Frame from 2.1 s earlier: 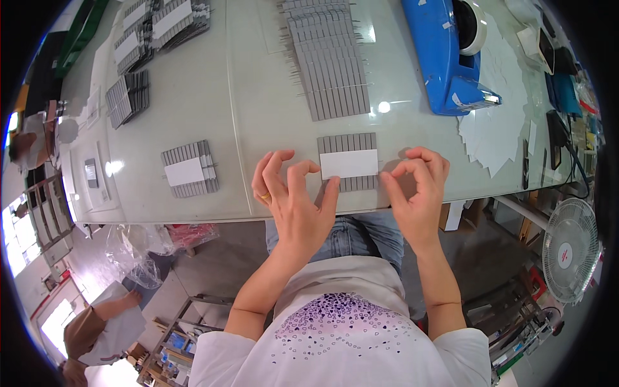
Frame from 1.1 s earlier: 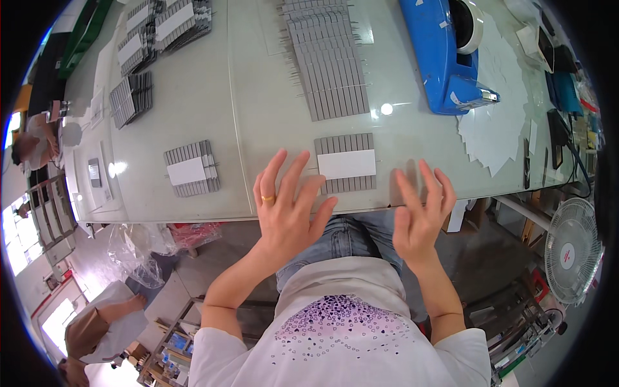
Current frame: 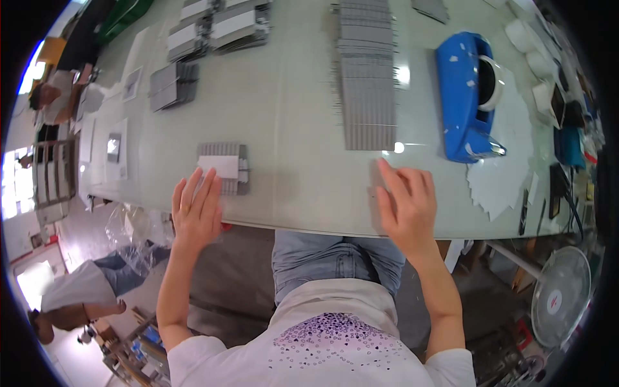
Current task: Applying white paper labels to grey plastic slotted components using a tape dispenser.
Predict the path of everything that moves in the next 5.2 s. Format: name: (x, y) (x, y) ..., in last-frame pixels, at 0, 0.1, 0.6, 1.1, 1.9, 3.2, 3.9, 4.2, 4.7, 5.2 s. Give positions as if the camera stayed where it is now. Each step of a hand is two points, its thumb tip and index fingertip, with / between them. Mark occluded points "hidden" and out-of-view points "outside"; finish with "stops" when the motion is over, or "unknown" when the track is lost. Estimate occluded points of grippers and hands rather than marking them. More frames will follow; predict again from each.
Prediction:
white paper label: hidden hidden hidden (454, 226) (374, 198) stops
strip of clear tape: hidden hidden hidden hidden hidden (479, 195) (405, 230) (370, 244) (389, 229) (387, 228)
left hand: (216, 203)/(217, 178) (238, 218)/(238, 193) (333, 236)/(338, 211) (322, 220)/(331, 202) (344, 225)/(348, 202) (477, 157)/(477, 158) (417, 219)/(411, 211) (351, 257)/(345, 253) (376, 245)/(375, 244) (386, 243)/(382, 244)
right hand: (386, 190)/(384, 164) (379, 180)/(378, 154) (413, 228)/(428, 208) (463, 247)/(467, 240) (399, 191)/(399, 188) (485, 199)/(485, 197) (433, 228)/(434, 223) (388, 243)/(396, 239) (401, 228)/(408, 229) (397, 227)/(402, 225)

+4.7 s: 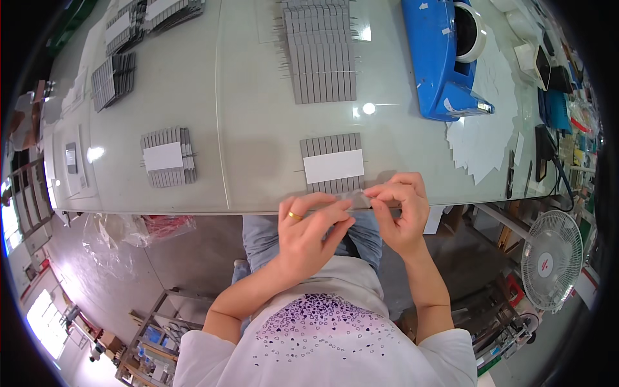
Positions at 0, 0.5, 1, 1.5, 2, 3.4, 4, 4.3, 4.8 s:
grey slotted component: (333, 164) (333, 164) (333, 164) (333, 164) (333, 164) (322, 198) (162, 161) (163, 154) (163, 154)
white paper label: (334, 165) (334, 165) (334, 165) (334, 165) (334, 165) (327, 200) (162, 160) (163, 153) (163, 153)
strip of clear tape: (357, 199) (356, 198) (338, 182) (335, 178) (335, 179) hidden hidden hidden hidden
grey slotted component: (324, 75) (324, 75) (324, 75) (324, 75) (324, 75) (324, 75) (324, 75) (324, 75) (335, 124)
left hand: (345, 219)/(343, 218) (357, 214)/(352, 217) (318, 193)/(309, 197) (313, 186)/(307, 191) (305, 192)/(292, 183) (306, 211)/(317, 202) (158, 179)/(157, 160) (226, 213)/(216, 176) (300, 212)/(295, 173)
right hand: (372, 197)/(380, 198) (367, 195)/(372, 193) (363, 179)/(374, 181) (360, 179)/(369, 180) (371, 180)/(382, 177) (386, 186)/(387, 153) (344, 137)/(342, 102) (334, 172)/(335, 139) (329, 187)/(337, 149)

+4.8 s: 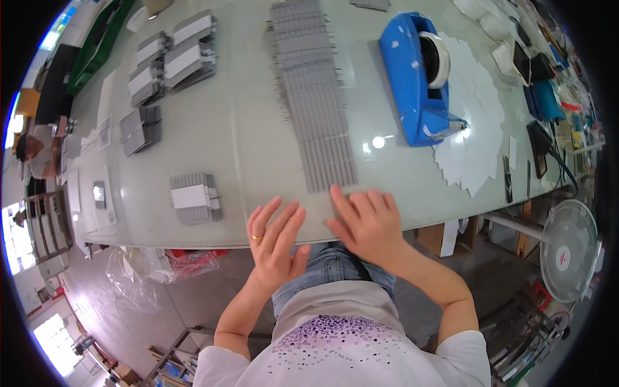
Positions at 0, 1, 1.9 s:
grey slotted component: (330, 164) (336, 188) (336, 188)
white paper label: hidden (386, 193) (338, 190)
left hand: (308, 242)/(301, 209) (308, 221)/(307, 197) (318, 226)/(312, 200)
right hand: (333, 220)/(336, 186) (415, 191)/(414, 188) (359, 185)/(361, 185)

